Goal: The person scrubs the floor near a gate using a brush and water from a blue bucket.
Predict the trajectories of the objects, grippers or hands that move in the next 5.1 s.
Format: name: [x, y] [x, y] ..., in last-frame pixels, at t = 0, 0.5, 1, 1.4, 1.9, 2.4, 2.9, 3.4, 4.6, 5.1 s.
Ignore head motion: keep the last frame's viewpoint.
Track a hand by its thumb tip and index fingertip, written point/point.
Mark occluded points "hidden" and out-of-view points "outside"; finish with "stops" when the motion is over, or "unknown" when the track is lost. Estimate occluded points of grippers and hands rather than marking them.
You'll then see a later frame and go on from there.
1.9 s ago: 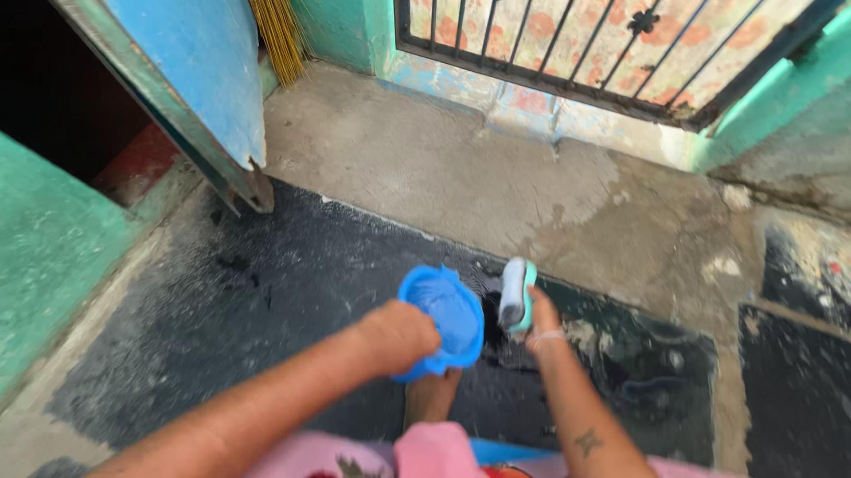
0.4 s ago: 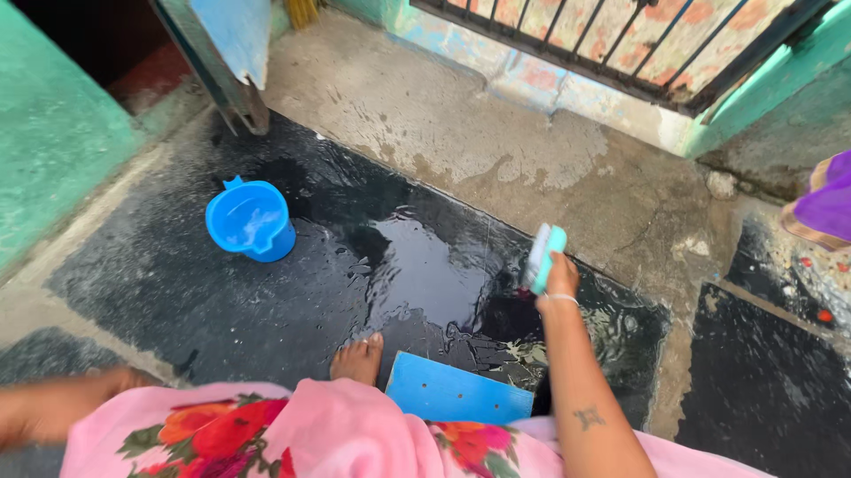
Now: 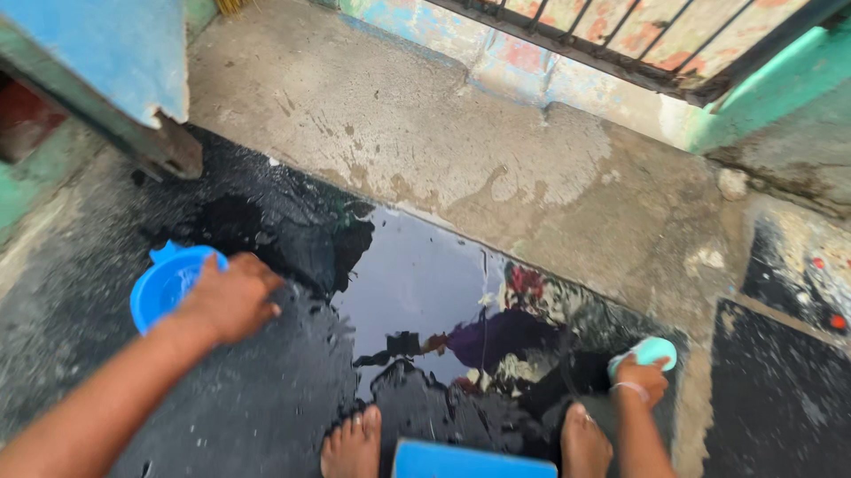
mint green scrub brush: [645, 357] [373, 219] [584, 306] [402, 216] [544, 260] [591, 247] [429, 186] [694, 296] [439, 162] [533, 168]
left hand: [271, 323]/[276, 291] [316, 283]/[324, 247] [334, 289]/[342, 212] [335, 288]/[342, 210] [329, 287]/[340, 210] [370, 254]/[345, 201] [412, 257]/[409, 188] [419, 271]/[404, 198] [424, 255]/[396, 189] [426, 255]/[397, 189]
right hand: [628, 346]/[669, 350] [381, 247]/[392, 227] [556, 312]/[584, 322] [408, 238]/[416, 235] [520, 272]/[533, 280] [567, 263]/[591, 253] [440, 212]/[446, 200] [654, 296]/[690, 299] [446, 178]/[454, 172] [529, 173]/[539, 184]

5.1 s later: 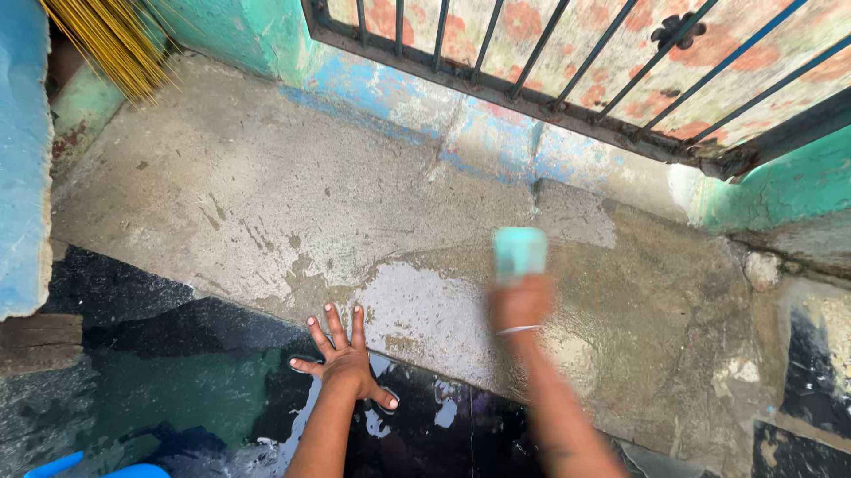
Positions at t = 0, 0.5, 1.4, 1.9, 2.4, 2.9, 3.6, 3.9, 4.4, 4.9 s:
mint green scrub brush: [520, 255] [662, 258] [731, 277] [549, 206] [663, 292] [610, 343] [742, 406] [782, 403] [414, 412] [526, 409]
left hand: [397, 402]/[353, 306] [398, 403]/[353, 306] [396, 397]/[352, 302] [400, 399]/[355, 304] [401, 398]/[353, 304] [397, 409]/[354, 314] [414, 460]/[358, 366] [426, 464]/[365, 362] outside/[370, 396] outside/[228, 465]
right hand: [516, 265]/[528, 271] [625, 271]/[651, 261] [698, 280]/[746, 269] [544, 232]/[562, 214] [629, 304]/[666, 314] [584, 377]/[608, 381] [706, 422]/[749, 408] [740, 406]/[796, 393] [426, 448]/[448, 416] [488, 431]/[523, 434]

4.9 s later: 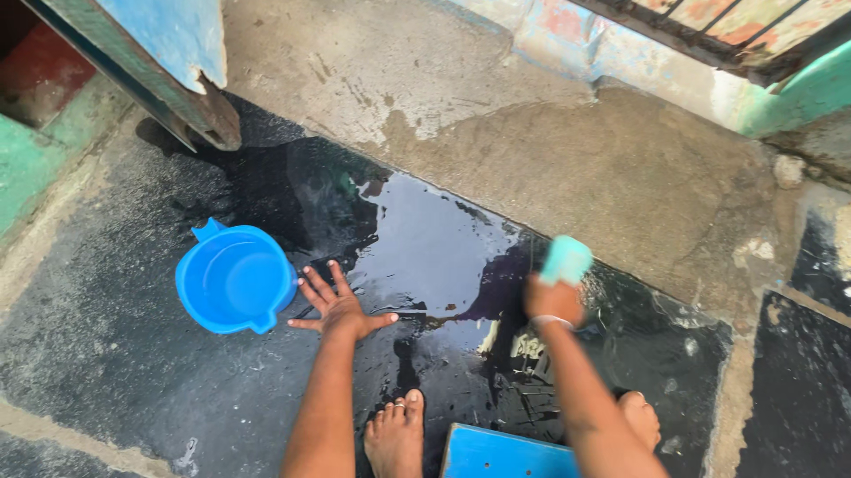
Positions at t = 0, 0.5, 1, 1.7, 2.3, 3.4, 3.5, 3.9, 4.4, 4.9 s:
mint green scrub brush: [565, 262] [547, 245] [397, 160] [423, 177] [530, 255] [415, 288] [375, 247] [357, 244] [306, 199] [577, 203]
left hand: [396, 321]/[327, 262] [399, 308]/[324, 252] [399, 283]/[323, 230] [405, 251]/[327, 205] [405, 247]/[329, 201] [298, 317]/[315, 261] [279, 323]/[292, 262] [268, 304]/[286, 253] [274, 250]/[297, 205] [352, 166]/[329, 141]
right hand: [532, 276]/[559, 285] [540, 275]/[548, 248] [412, 184]/[401, 156] [436, 204]/[423, 175] [536, 275]/[520, 243] [439, 298]/[412, 286] [400, 258]/[370, 244] [388, 262]/[364, 247] [334, 219]/[311, 203] [557, 221]/[579, 194]

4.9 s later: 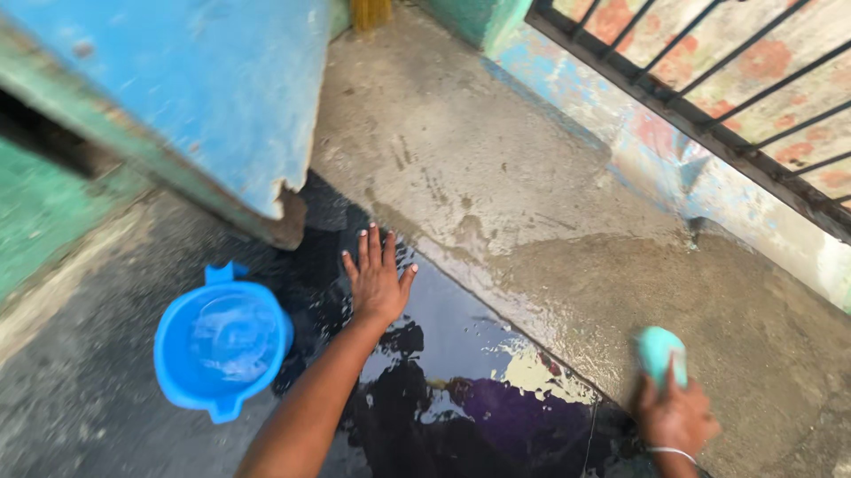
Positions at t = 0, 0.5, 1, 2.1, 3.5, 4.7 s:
mint green scrub brush: [662, 358] [416, 219] [712, 343] [450, 207] [686, 399] [579, 359]
right hand: [634, 373]/[665, 347] [422, 255]/[431, 230] [670, 339]/[708, 343] [453, 237]/[459, 216] [647, 414]/[673, 429] [568, 384]/[576, 386]

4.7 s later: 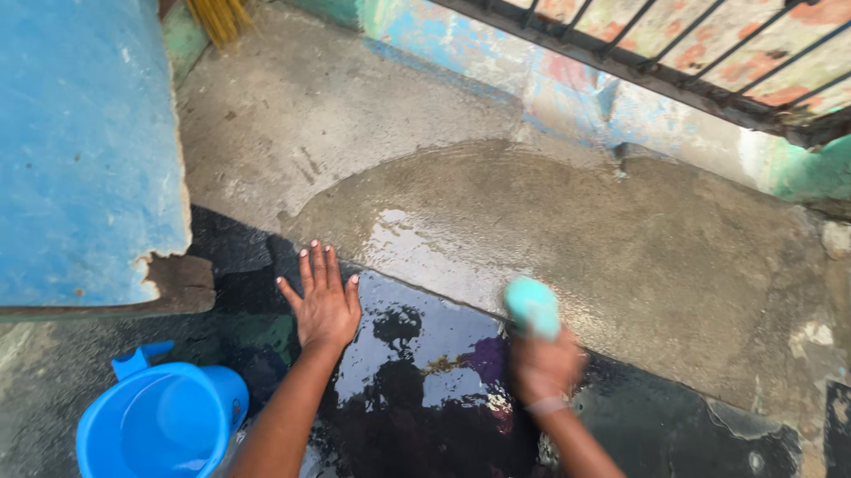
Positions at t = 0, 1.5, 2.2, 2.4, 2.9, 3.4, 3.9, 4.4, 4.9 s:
mint green scrub brush: [533, 308] [484, 313] [340, 220] [525, 274] [413, 251] [657, 315] [353, 246] [557, 345] [338, 228]
left hand: [354, 278]/[325, 247] [325, 267]/[294, 243] [344, 271]/[289, 241] [347, 275]/[293, 242] [357, 275]/[314, 244] [352, 279]/[320, 250] [339, 271]/[308, 248] [340, 271]/[307, 247] [343, 268]/[300, 242]
right hand: [527, 334]/[536, 334] [496, 341]/[475, 308] [357, 253]/[340, 217] [517, 308]/[525, 277] [410, 286]/[420, 259] [621, 329]/[649, 312] [367, 283]/[362, 242] [552, 370]/[549, 334] [363, 261]/[341, 224]

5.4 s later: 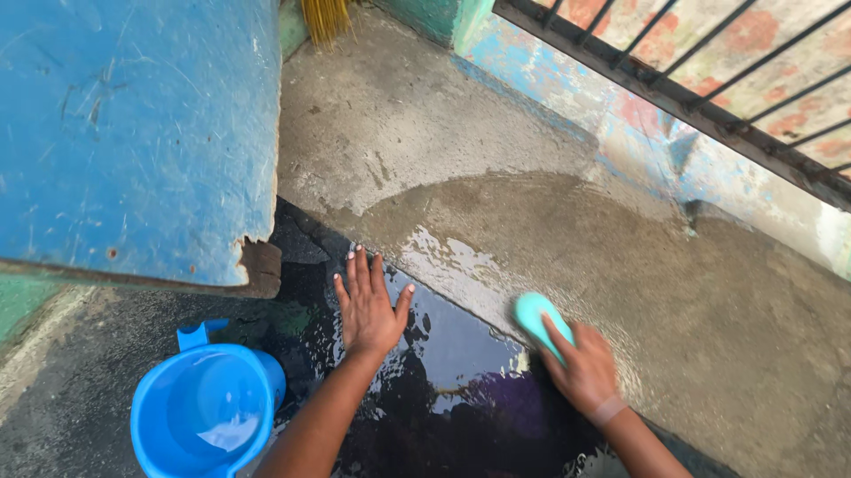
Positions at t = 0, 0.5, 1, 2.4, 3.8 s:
blue plastic mug: [206, 408] [206, 408] [206, 408] [206, 408] [225, 375]
mint green scrub brush: [543, 323] [423, 205] [443, 273] [548, 413] [473, 362]
worn blue door: [140, 137] [140, 137] [140, 137] [125, 107] outside
left hand: [410, 284]/[371, 253] [408, 283]/[374, 251] [398, 279]/[369, 250] [259, 228]/[176, 203] [236, 448]/[252, 410]
right hand: [542, 349]/[544, 312] [431, 234]/[427, 198] [449, 302]/[442, 266] [530, 449]/[559, 398] [479, 376]/[480, 328]

